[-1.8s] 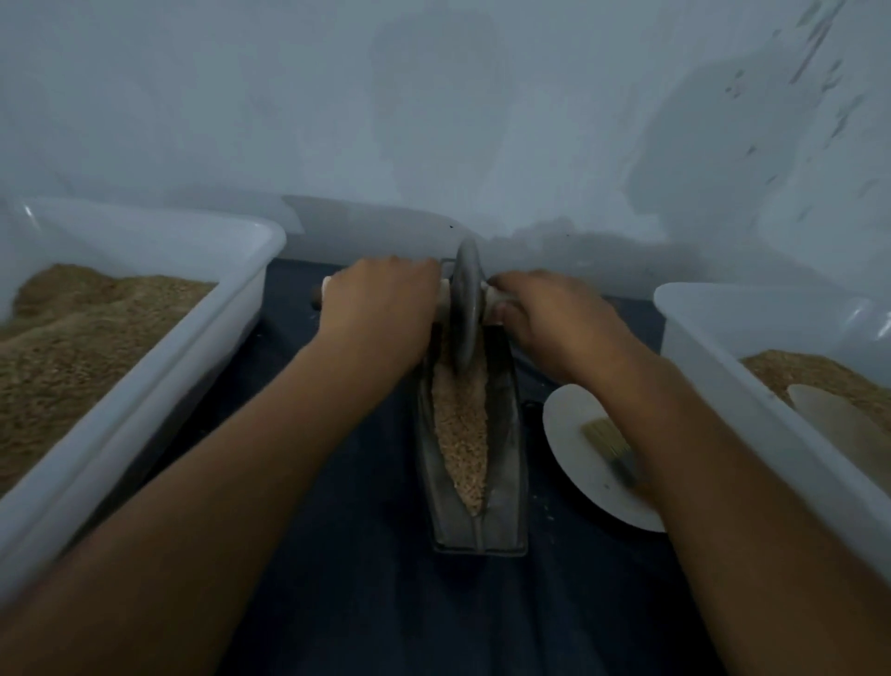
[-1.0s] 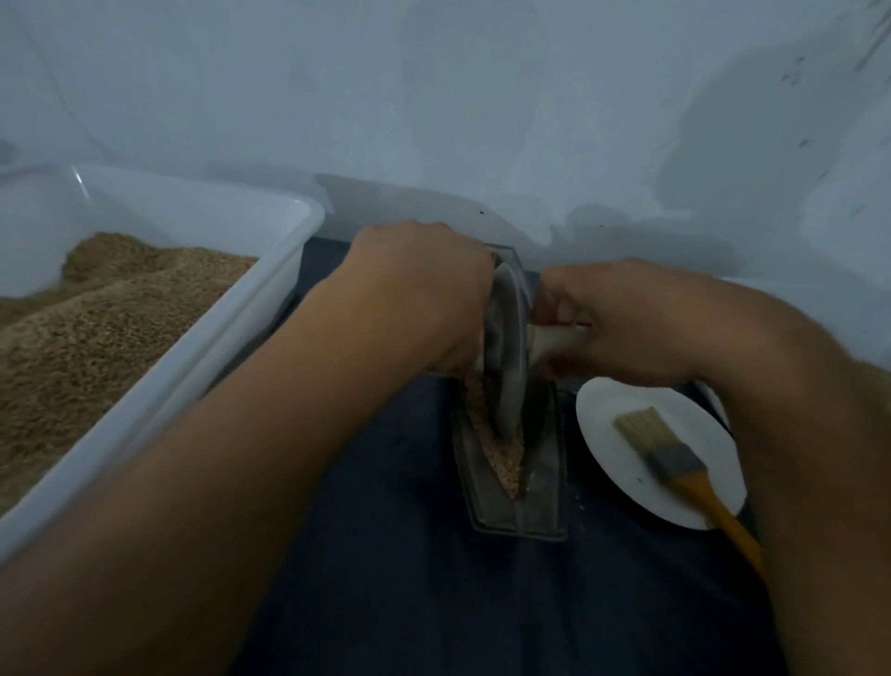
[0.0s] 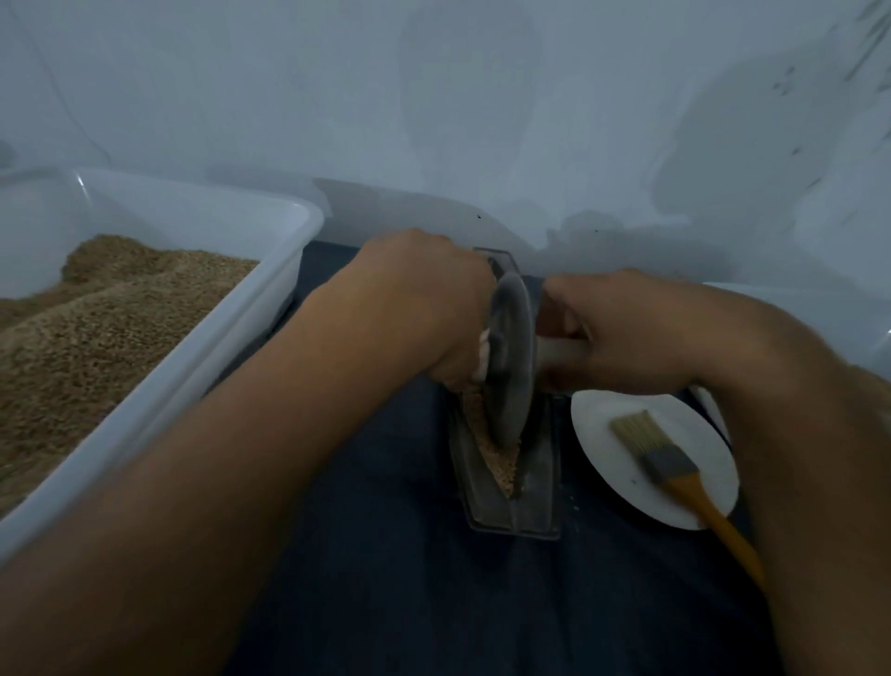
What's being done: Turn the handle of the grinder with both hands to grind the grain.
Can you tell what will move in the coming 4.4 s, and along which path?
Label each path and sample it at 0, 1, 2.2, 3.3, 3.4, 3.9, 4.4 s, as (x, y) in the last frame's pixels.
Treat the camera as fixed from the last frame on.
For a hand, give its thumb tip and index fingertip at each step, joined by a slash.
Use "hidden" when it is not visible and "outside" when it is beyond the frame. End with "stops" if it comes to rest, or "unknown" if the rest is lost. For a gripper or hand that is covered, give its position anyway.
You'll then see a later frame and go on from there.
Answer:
metal grinding wheel with wrapped handles: (511, 358) (508, 321) (509, 314) (502, 298) (501, 313) (511, 361) (511, 290)
left hand: (480, 366)/(458, 328) (475, 312)/(467, 291) (484, 314)/(466, 287) (468, 293)/(461, 273) (476, 313)/(462, 291) (481, 390)/(454, 334) (485, 286)/(476, 271)
right hand: (531, 376)/(561, 336) (522, 319)/(540, 318) (533, 311)/(542, 311) (530, 290)/(532, 300) (526, 310)/(537, 313) (539, 382)/(543, 332) (539, 284)/(537, 291)

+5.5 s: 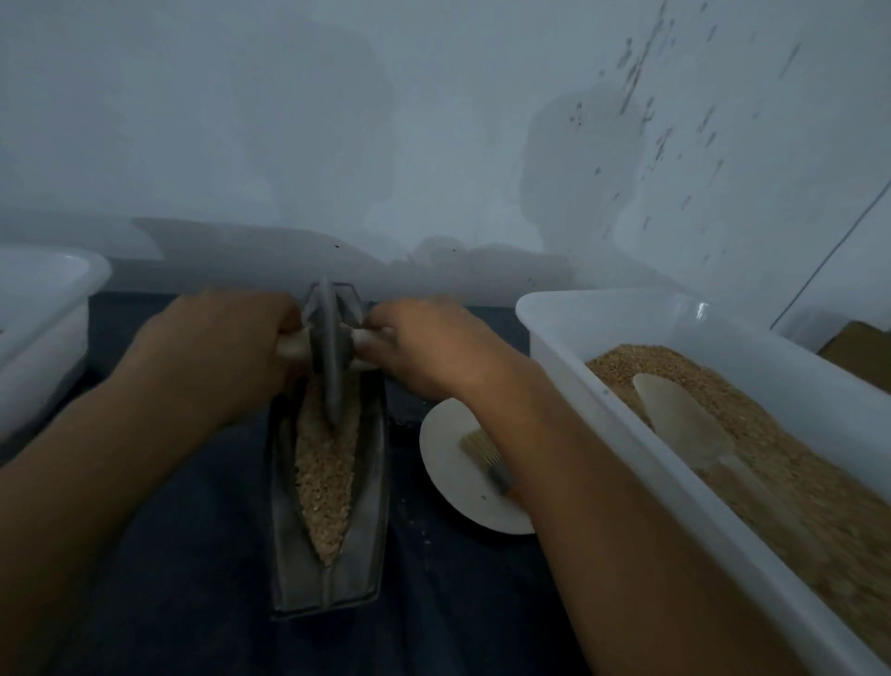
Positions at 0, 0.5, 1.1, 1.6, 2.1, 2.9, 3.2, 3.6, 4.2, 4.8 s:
metal grinding wheel with wrapped handles: (330, 348) (333, 368) (333, 362) (330, 346) (317, 410) (328, 346) (331, 403) (335, 379) (340, 342) (338, 404)
left hand: (302, 354)/(290, 344) (313, 396)/(280, 360) (322, 364)/(286, 354) (307, 353)/(287, 337) (315, 415)/(274, 376) (299, 353)/(292, 339) (298, 436)/(273, 384) (290, 390)/(283, 368) (305, 349)/(310, 293) (232, 463)/(281, 338)
right hand: (354, 335)/(369, 349) (357, 366)/(389, 359) (354, 351)/(369, 351) (358, 331)/(365, 335) (358, 420)/(361, 371) (354, 343)/(362, 341) (362, 420)/(371, 373) (354, 386)/(368, 381) (367, 332)/(362, 332) (394, 452)/(363, 374)

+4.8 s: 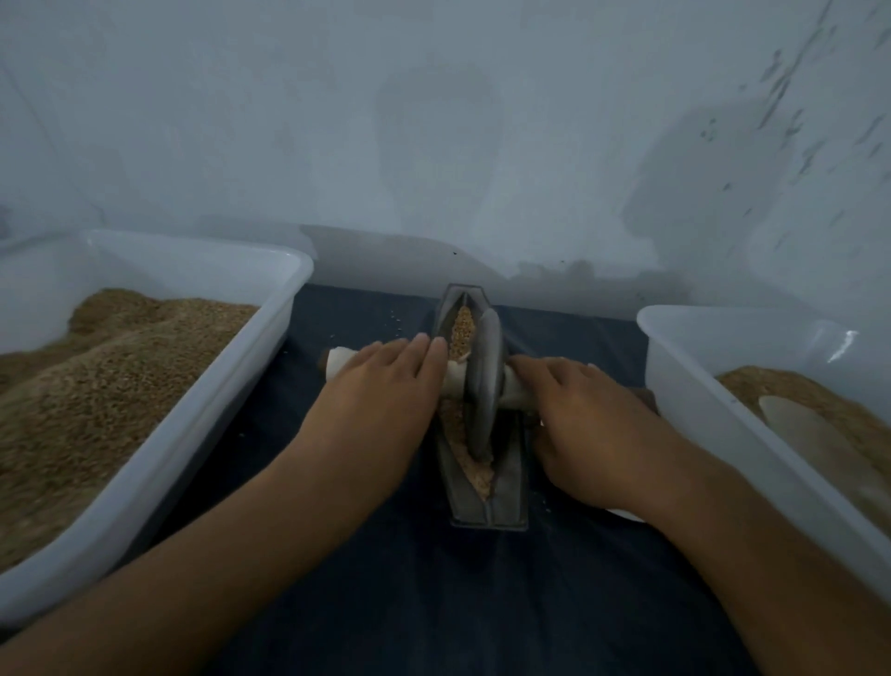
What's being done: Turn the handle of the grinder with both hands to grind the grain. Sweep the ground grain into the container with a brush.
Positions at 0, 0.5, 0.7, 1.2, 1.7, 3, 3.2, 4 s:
metal grinding wheel with wrapped handles: (484, 382) (459, 327) (463, 329) (488, 386) (501, 268) (328, 374) (327, 372) (310, 402)
brush with orange handle: (625, 472) (625, 472) (625, 472) (625, 472) (625, 472) (625, 472) (639, 479) (527, 325)
left hand: (403, 416)/(448, 324) (407, 347)/(432, 286) (410, 345)/(434, 283) (394, 400)/(440, 363) (433, 330)/(424, 286) (346, 420)/(347, 442) (348, 428)/(339, 430) (332, 475)/(307, 477)
right hand: (527, 428)/(505, 361) (510, 336)/(489, 287) (510, 338)/(490, 292) (547, 405)/(529, 377) (590, 261)/(562, 225) (641, 459)/(651, 439) (648, 507)/(636, 483) (557, 325)/(556, 340)

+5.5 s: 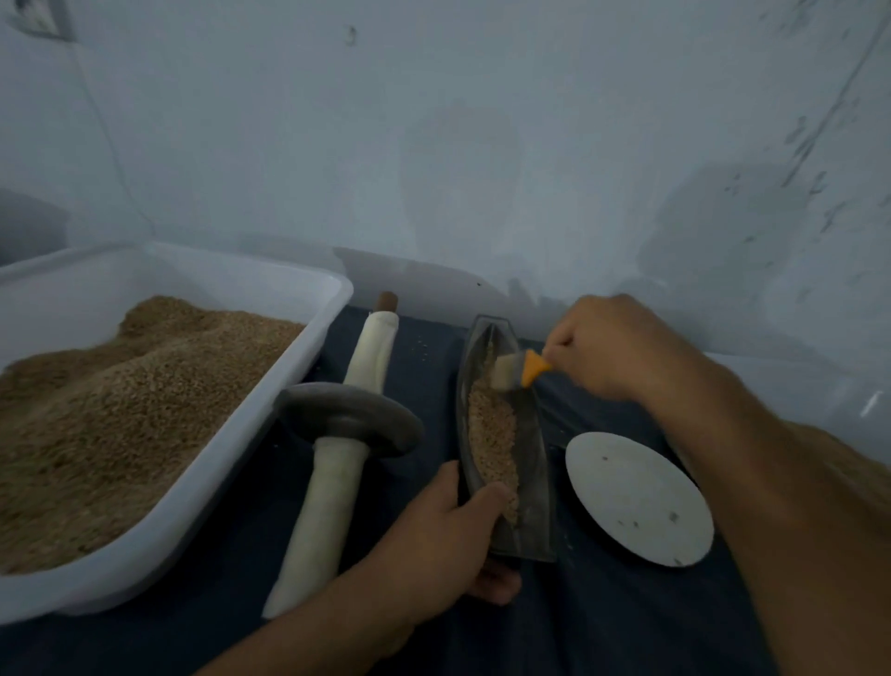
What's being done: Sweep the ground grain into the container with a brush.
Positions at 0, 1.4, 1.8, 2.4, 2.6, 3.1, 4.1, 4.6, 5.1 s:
boat-shaped metal grinder trough: (501, 436) (502, 437) (502, 438) (502, 430) (504, 428) (503, 427) (500, 425) (526, 350) (246, 200)
brush with orange handle: (532, 367) (511, 387) (506, 394) (535, 491) (533, 440) (535, 448) (554, 456) (660, 408) (306, 111)
left hand: (508, 482)/(509, 488) (495, 438)/(509, 429) (488, 438)/(506, 433) (474, 434)/(509, 448) (474, 435)/(509, 446) (476, 434)/(516, 451) (508, 509)/(525, 451) (533, 440)/(555, 392) (201, 288)/(197, 258)
right hand: (564, 346)/(580, 364) (528, 366)/(548, 375) (522, 381)/(538, 398) (533, 444)/(573, 470) (542, 408)/(582, 423) (538, 413)/(594, 426) (557, 425)/(590, 454) (640, 340)/(649, 377) (395, 96)/(414, 164)

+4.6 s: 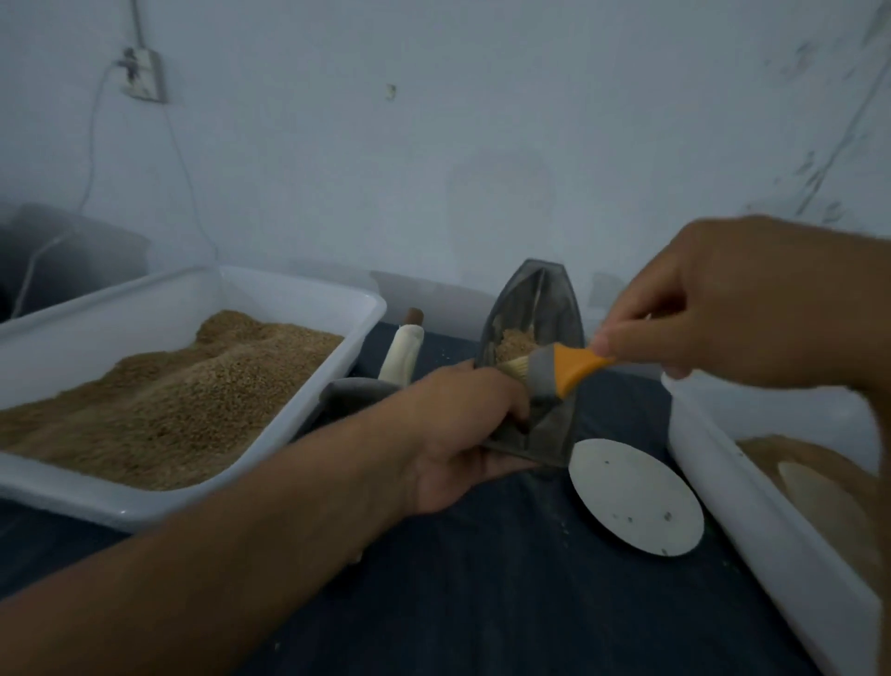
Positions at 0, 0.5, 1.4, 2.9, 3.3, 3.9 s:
boat-shaped metal grinder trough: (526, 355) (287, 230) (208, 297) (188, 241) (343, 239) (546, 409)
brush with orange handle: (568, 367) (379, 189) (303, 214) (351, 125) (470, 101) (601, 304)
left hand: (523, 421)/(545, 387) (284, 298)/(285, 278) (132, 332)/(181, 258) (122, 291)/(144, 206) unknown
right hand: (581, 334)/(598, 365) (421, 166)/(435, 211) (280, 285)/(299, 287) (297, 199)/(304, 218) (430, 178)/(427, 201) (569, 356)/(572, 379)

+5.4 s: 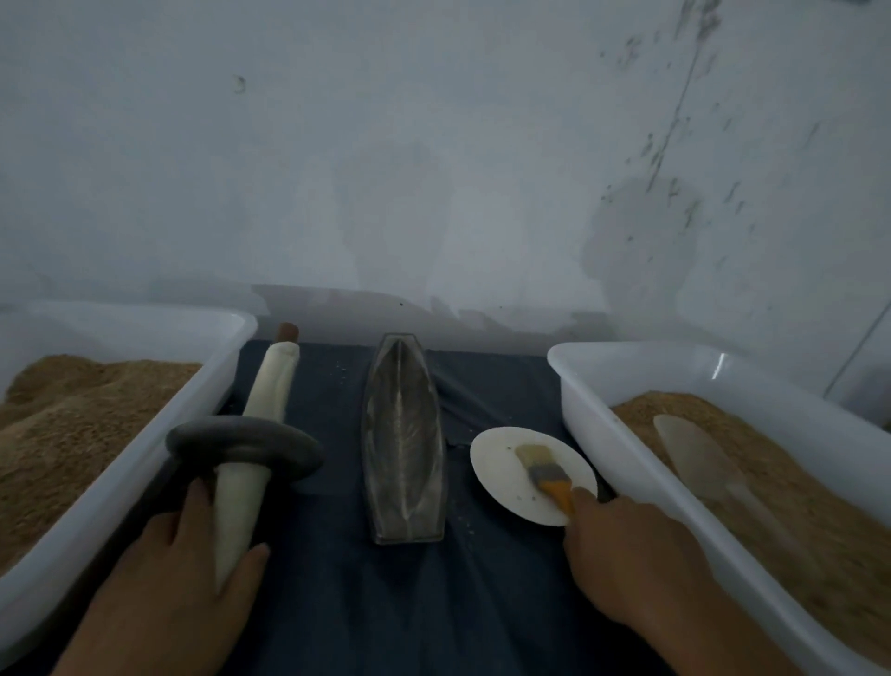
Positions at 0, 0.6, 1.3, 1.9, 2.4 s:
metal grinding wheel with wrapped handles: (245, 446) (269, 418) (391, 382) (404, 398) (407, 399)
brush with orange handle: (554, 484) (528, 479) hidden hidden hidden
left hand: (267, 537)/(201, 456) (292, 462)/(276, 460) (341, 394)/(346, 379) (357, 400)/(353, 392) (358, 410)/(357, 392)
right hand: (566, 512)/(570, 492) (529, 445)/(532, 420) (494, 345)/(480, 353) (496, 372)/(482, 374) (496, 378)/(493, 384)

